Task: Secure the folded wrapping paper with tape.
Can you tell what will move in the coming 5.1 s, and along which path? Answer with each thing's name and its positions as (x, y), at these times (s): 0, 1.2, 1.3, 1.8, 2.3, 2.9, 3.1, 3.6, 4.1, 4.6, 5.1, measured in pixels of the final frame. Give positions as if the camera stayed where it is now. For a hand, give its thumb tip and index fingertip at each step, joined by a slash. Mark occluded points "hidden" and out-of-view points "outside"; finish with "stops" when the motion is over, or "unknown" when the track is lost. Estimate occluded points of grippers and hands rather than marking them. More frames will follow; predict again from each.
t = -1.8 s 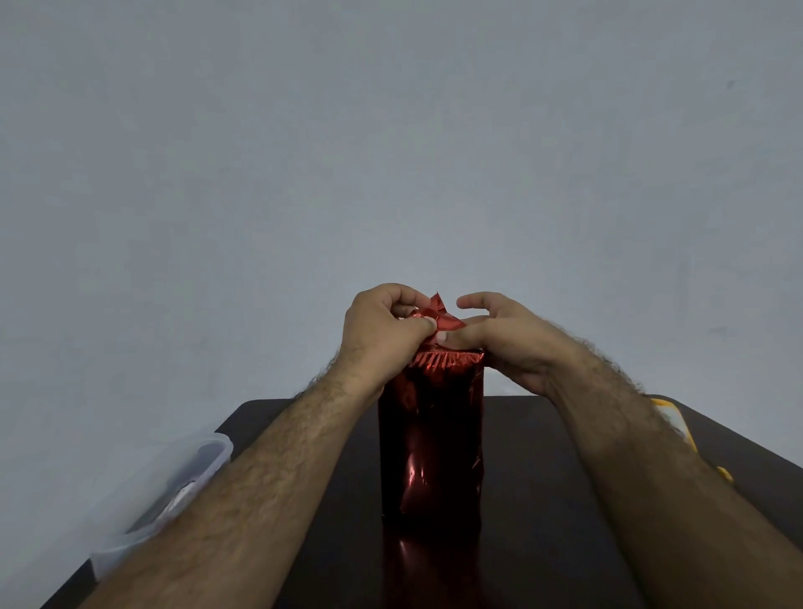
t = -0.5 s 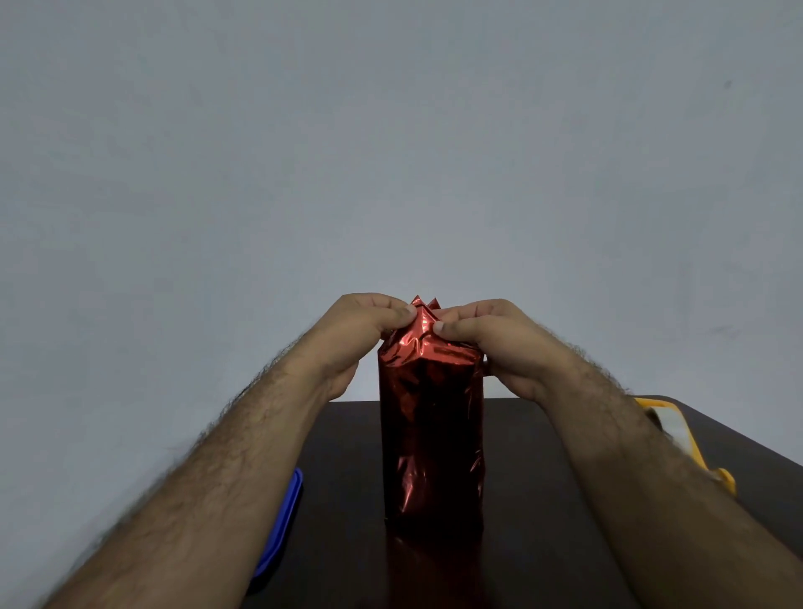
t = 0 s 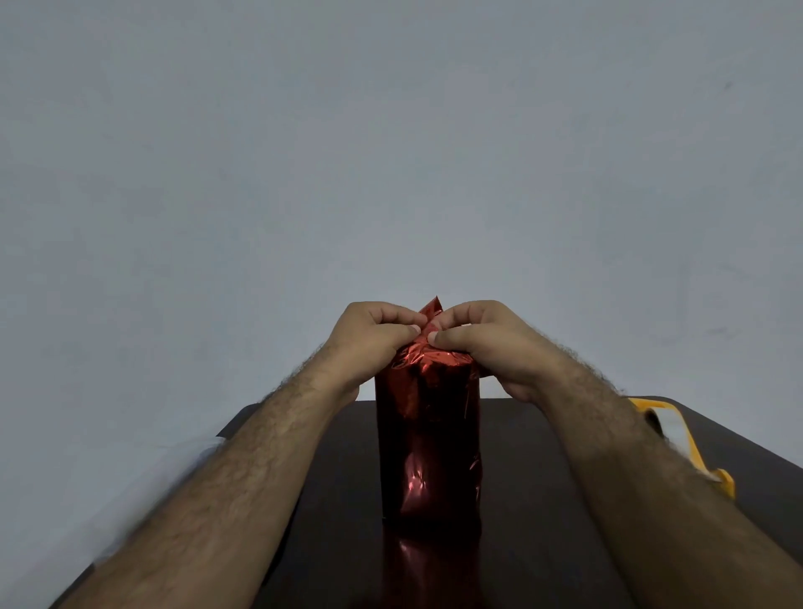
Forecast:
left hand: (413, 333)/(424, 325) (409, 328)/(433, 340) (413, 325)/(419, 361) (402, 326)/(423, 337) (411, 329)/(435, 335) (434, 335)/(434, 358) (438, 341)/(430, 364) (440, 345)/(435, 358) (438, 346)/(433, 361) (436, 345)/(428, 364) (436, 344)/(435, 354)
right hand: (430, 341)/(428, 340) (447, 326)/(427, 332) (447, 315)/(427, 331) (440, 376)/(429, 333) (449, 387)/(441, 342) (456, 366)/(475, 319) (598, 356)/(611, 397) (711, 474)/(733, 482) (712, 490)/(718, 485) (721, 510)/(742, 512) (713, 499)/(728, 505)

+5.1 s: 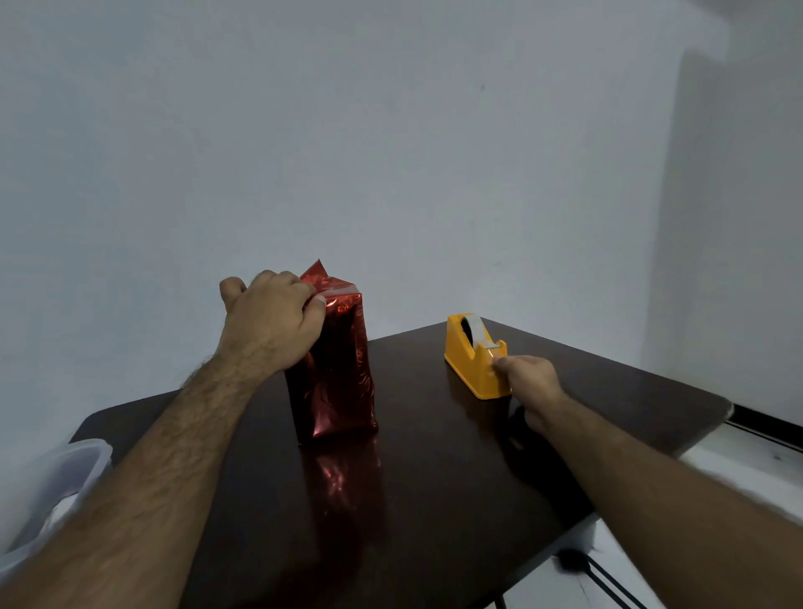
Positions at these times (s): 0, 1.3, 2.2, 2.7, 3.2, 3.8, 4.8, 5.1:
piece of clear tape: (494, 359) (362, 255) (330, 288) (336, 287) (333, 287) (330, 287) hidden hidden
left hand: (312, 292)/(311, 303) (317, 291)/(315, 301) (315, 289)/(313, 297) (319, 292)/(315, 301) (319, 293)/(321, 278) (300, 289)/(314, 278) (285, 274)/(305, 291) (303, 278)/(322, 288)
right hand: (496, 357)/(505, 360) (368, 246)/(368, 255) (339, 282)/(347, 273) (345, 287)/(389, 289) (321, 290)/(341, 290) (346, 267)/(351, 277) (297, 301)/(317, 294) (331, 302)/(317, 304)

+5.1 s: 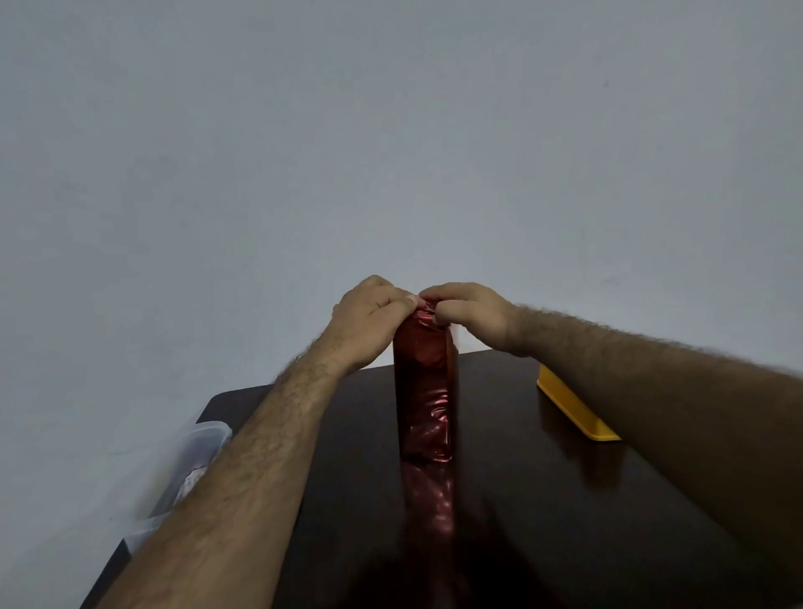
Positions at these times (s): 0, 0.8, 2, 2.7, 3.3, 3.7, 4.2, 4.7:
piece of clear tape: hidden hidden hidden (614, 422) (472, 302) (438, 289) (431, 303) (436, 303)
left hand: (412, 292)/(428, 302) (416, 314)/(429, 298) (427, 320)/(454, 312) (422, 317)/(434, 301) (416, 308)/(430, 308) (406, 315)/(426, 301) (405, 318)/(424, 303) (408, 314)/(430, 295)
right hand: (437, 318)/(421, 318) (461, 307)/(444, 308) (627, 387)/(634, 375) (615, 420)/(630, 428) (475, 300)/(476, 306) (442, 285)/(437, 287) (435, 306)/(433, 303) (434, 305)/(449, 306)

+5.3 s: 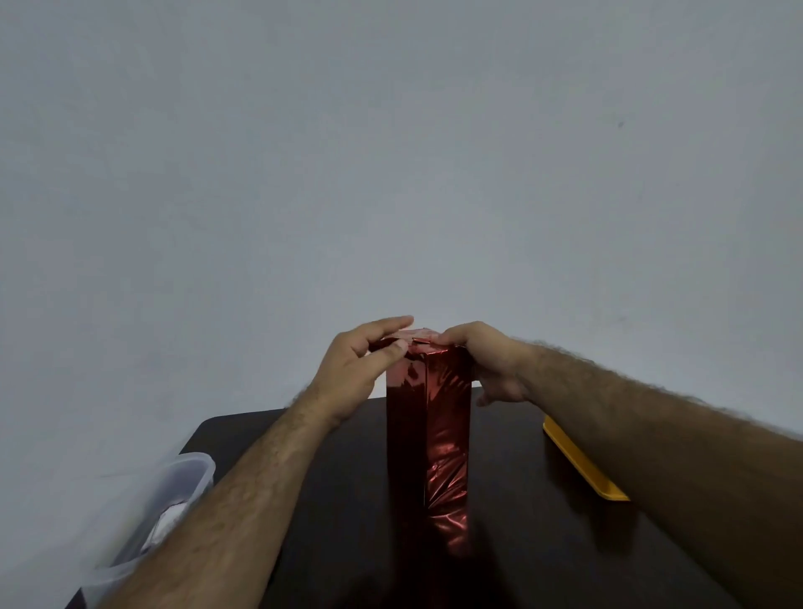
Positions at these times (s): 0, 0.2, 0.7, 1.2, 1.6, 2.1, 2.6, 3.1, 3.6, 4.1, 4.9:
box wrapped in shiny red paper: (429, 422) (429, 418) (409, 423) (410, 416) (421, 435) (429, 437) (433, 430) (424, 431) (421, 428) (429, 431) (431, 438)
left hand: (401, 349)/(413, 323) (377, 362)/(375, 317) (367, 297)/(350, 324) (375, 324)/(362, 290) (380, 326)/(363, 292) (403, 313)/(380, 292) (406, 311)/(394, 292) (417, 338)/(418, 321) (397, 345)/(424, 334) (419, 337)/(443, 347) (423, 348)/(446, 353)
right hand: (431, 345)/(421, 360) (437, 320)/(431, 303) (394, 331)/(407, 310) (410, 366)/(402, 305) (423, 307)/(413, 306) (412, 315)/(413, 317) (428, 353)/(404, 315) (429, 381)/(417, 342) (432, 377)/(425, 347) (461, 378)/(452, 350) (661, 448)/(657, 457)

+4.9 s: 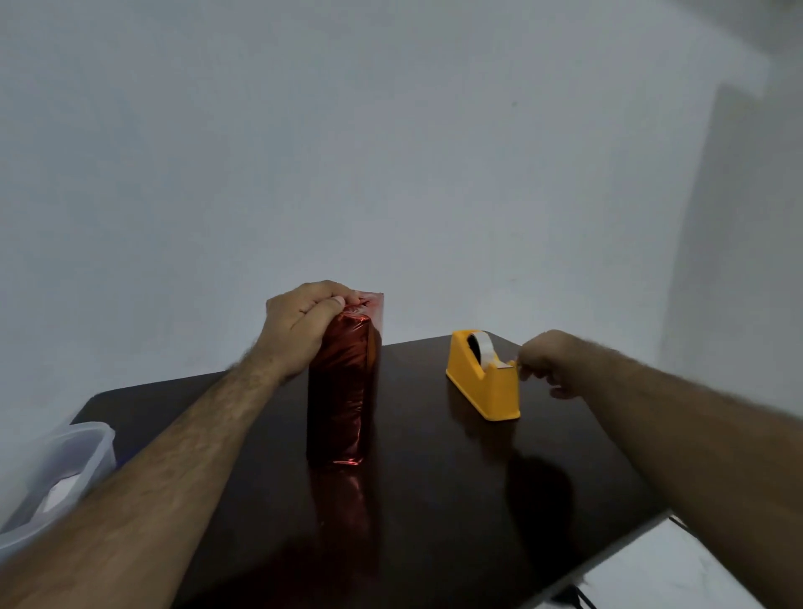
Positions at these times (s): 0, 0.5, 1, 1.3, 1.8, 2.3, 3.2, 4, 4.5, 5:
piece of clear tape: hidden hidden hidden hidden (505, 390) (418, 292) (370, 302) (368, 303) hidden hidden
right hand: (531, 375)/(528, 382) (501, 366)/(511, 363) (518, 373)/(529, 365) (512, 387)/(520, 382) (505, 385)/(502, 396) (421, 295)/(418, 293) (385, 305)/(385, 294) (374, 305)/(407, 319) (365, 294)/(381, 310) (356, 299)/(357, 324)

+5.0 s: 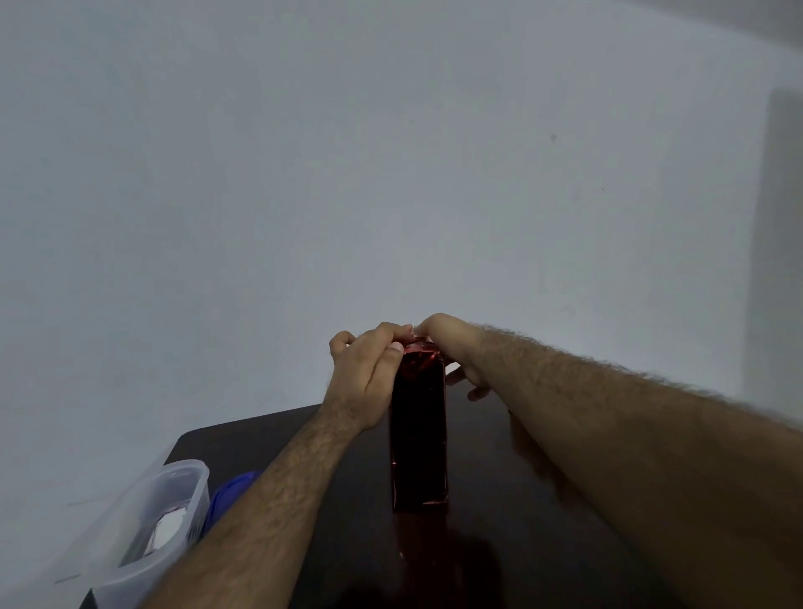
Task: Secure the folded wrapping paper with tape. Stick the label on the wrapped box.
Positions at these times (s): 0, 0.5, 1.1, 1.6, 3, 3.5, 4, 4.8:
box wrapped in shiny red paper: (419, 426) (424, 416) (434, 402) (432, 469) (441, 449) stops
small label with yellow backing: (167, 529) (167, 529) (167, 529) (167, 529) (167, 529) hidden hidden (243, 527)
left hand: (388, 341)/(415, 335) (388, 345)/(396, 315) (395, 394)/(408, 413) (421, 475)/(370, 434) (205, 529)/(146, 498) (168, 557)/(88, 524) (173, 550)/(86, 523) (159, 538)/(112, 492)
right hand: (418, 336)/(419, 359) (429, 328)/(429, 344) (465, 353)/(473, 371) (468, 454)/(456, 443) (290, 462)/(291, 466) unknown

